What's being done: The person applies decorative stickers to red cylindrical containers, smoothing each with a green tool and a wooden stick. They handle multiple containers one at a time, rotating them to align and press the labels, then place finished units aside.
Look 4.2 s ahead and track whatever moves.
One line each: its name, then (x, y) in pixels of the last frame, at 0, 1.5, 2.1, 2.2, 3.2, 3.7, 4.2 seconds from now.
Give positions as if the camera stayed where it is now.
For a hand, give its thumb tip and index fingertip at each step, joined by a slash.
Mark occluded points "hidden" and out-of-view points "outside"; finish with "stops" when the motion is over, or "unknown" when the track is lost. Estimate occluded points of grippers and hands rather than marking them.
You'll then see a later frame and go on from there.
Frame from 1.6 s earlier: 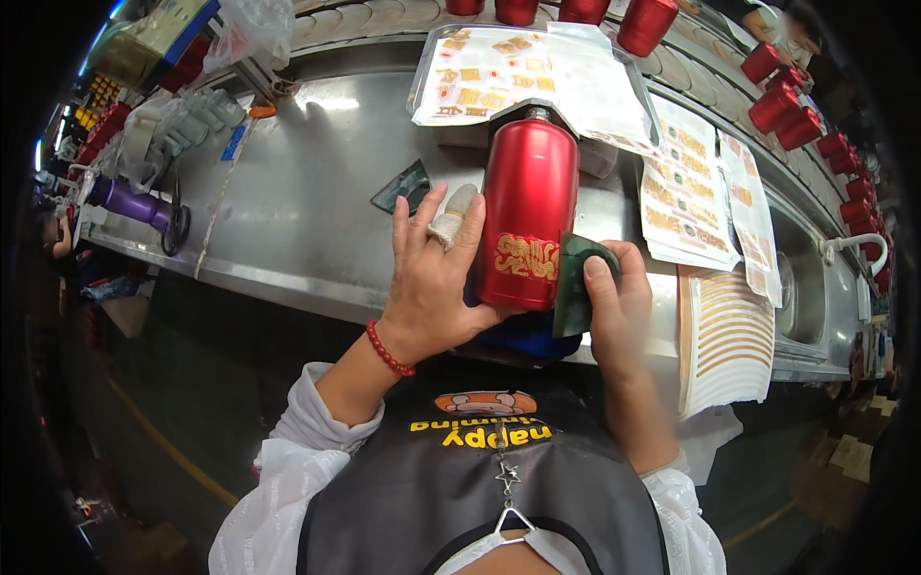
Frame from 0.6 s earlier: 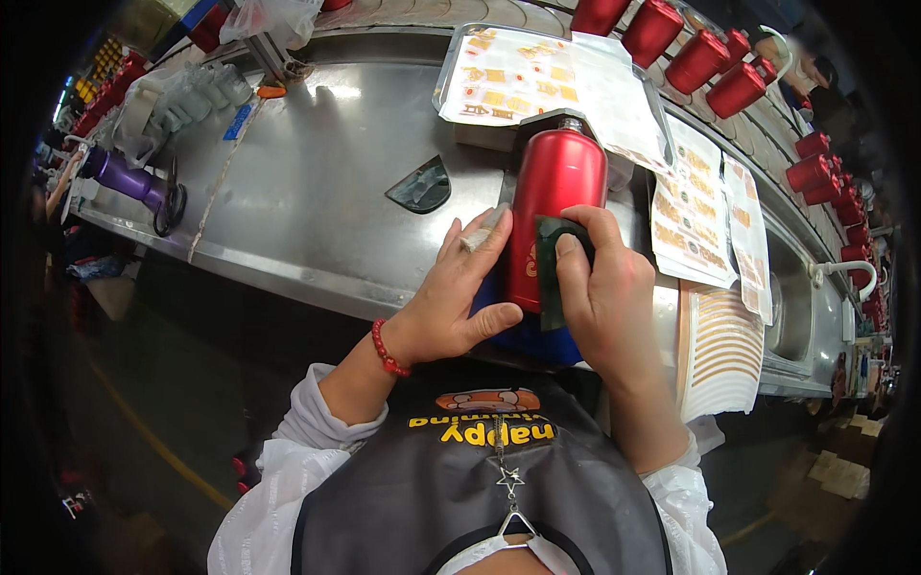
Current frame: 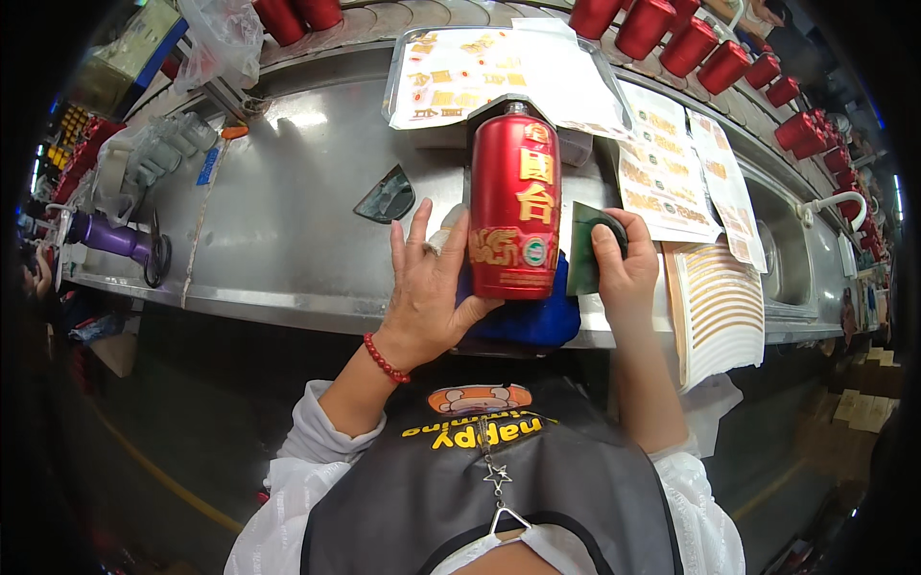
green scraper tool: (590, 246) (568, 266) hidden hidden hidden hidden hidden
thin gold strip decal: hidden hidden hidden hidden (637, 326) (541, 318) (522, 293)
left hand: (507, 302)/(461, 208) (529, 206)/(555, 165) (486, 284)/(445, 204) (484, 284)/(442, 203) (495, 293)/(473, 209) (516, 322)/(500, 307) (477, 281)/(467, 280)
right hand: (590, 227)/(588, 218) (577, 241)/(570, 235) (721, 343)/(718, 323) (721, 347)/(719, 327) (648, 333)/(657, 331) (560, 320)/(574, 312) (555, 290)/(568, 290)

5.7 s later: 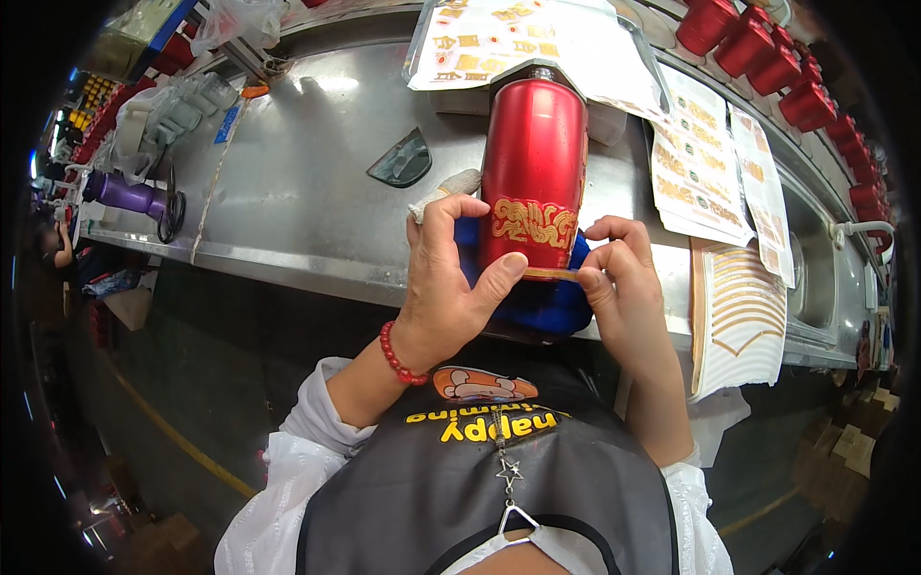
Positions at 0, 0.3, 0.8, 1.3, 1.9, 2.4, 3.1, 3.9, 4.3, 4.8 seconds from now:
left hand: (521, 261)/(477, 206) (522, 261)/(478, 203) (524, 266)/(474, 199) (491, 300)/(508, 301) (496, 297)/(512, 306) (486, 288)/(508, 300) (486, 294)/(509, 303) (486, 291)/(508, 302) (481, 294)/(502, 302) (482, 298)/(502, 302)
right hand: (576, 269)/(593, 276) (574, 270)/(592, 279) (571, 275)/(585, 279) (565, 272)/(582, 270) (586, 295)/(611, 294) (583, 290)/(604, 288) (581, 294)/(597, 291) (588, 293)/(604, 295) (583, 289)/(603, 290) (583, 285)/(602, 288)

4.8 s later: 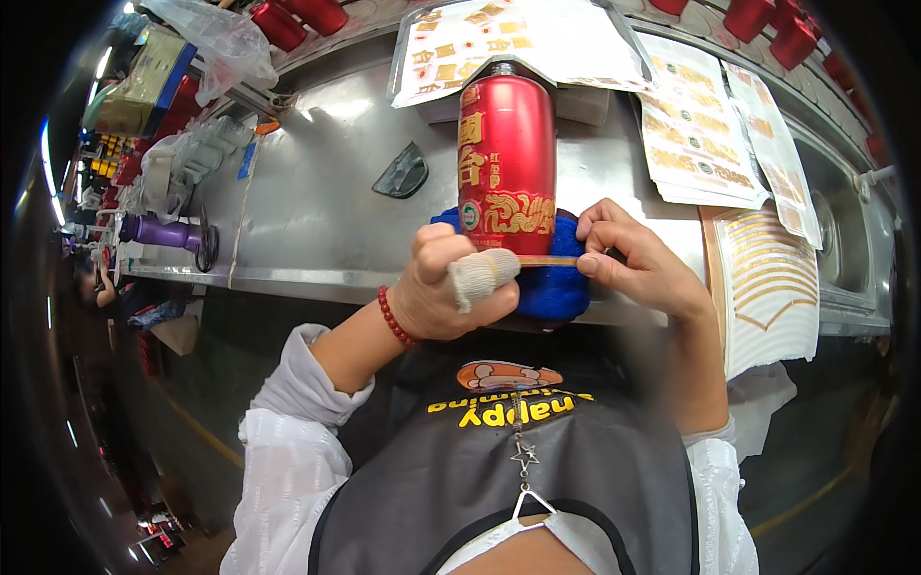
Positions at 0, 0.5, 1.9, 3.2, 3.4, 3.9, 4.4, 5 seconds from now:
thin gold strip decal: (540, 260) (549, 259) (553, 257) (526, 261) (523, 261) (515, 262) stops
left hand: (486, 292)/(502, 294) (499, 283)/(516, 289) (507, 290)/(531, 293) (520, 250)/(473, 170) (508, 254)/(465, 174) (490, 249)/(451, 176) (487, 303)/(484, 257) (476, 295)/(482, 274)
right hand: (578, 268)/(603, 270) (571, 265)/(598, 266) (561, 260)/(577, 257) (559, 299)/(537, 258) stops

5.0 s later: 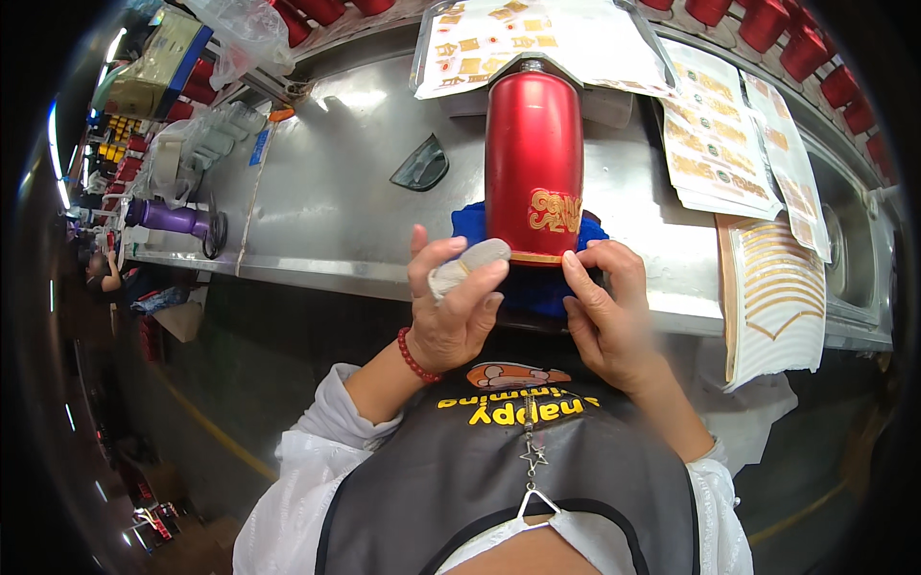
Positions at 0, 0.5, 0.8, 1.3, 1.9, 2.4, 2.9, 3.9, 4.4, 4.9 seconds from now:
green scraper tool: hidden (628, 275) (568, 270) (569, 277) (595, 251) hidden hidden hidden hidden hidden
thin gold strip decal: (534, 259) (533, 258) (528, 255) (514, 259) (516, 256) (508, 284) (509, 281) (514, 277) (514, 277) (526, 278)
small gold label decal: hidden hidden hidden hidden (807, 152) (769, 137) (793, 130) (791, 148) (791, 111) (772, 144)
left hand: (494, 293)/(502, 273) (478, 287)/(489, 261) (539, 258)/(529, 184) (511, 270)/(480, 190) (526, 256)/(484, 166) (522, 278)/(467, 188) (521, 271)/(466, 183) (528, 272)/(473, 184) (527, 271)/(472, 183) (537, 275)/(472, 179)
right hand: (576, 301)/(559, 258) (634, 268)/(634, 232) (575, 246)/(577, 224) (574, 255)/(573, 233) (604, 258)/(601, 217) (774, 143)/(792, 152) (798, 124)/(801, 128) (804, 142)/(806, 141) (795, 101)/(795, 109) (780, 130)/(782, 130)

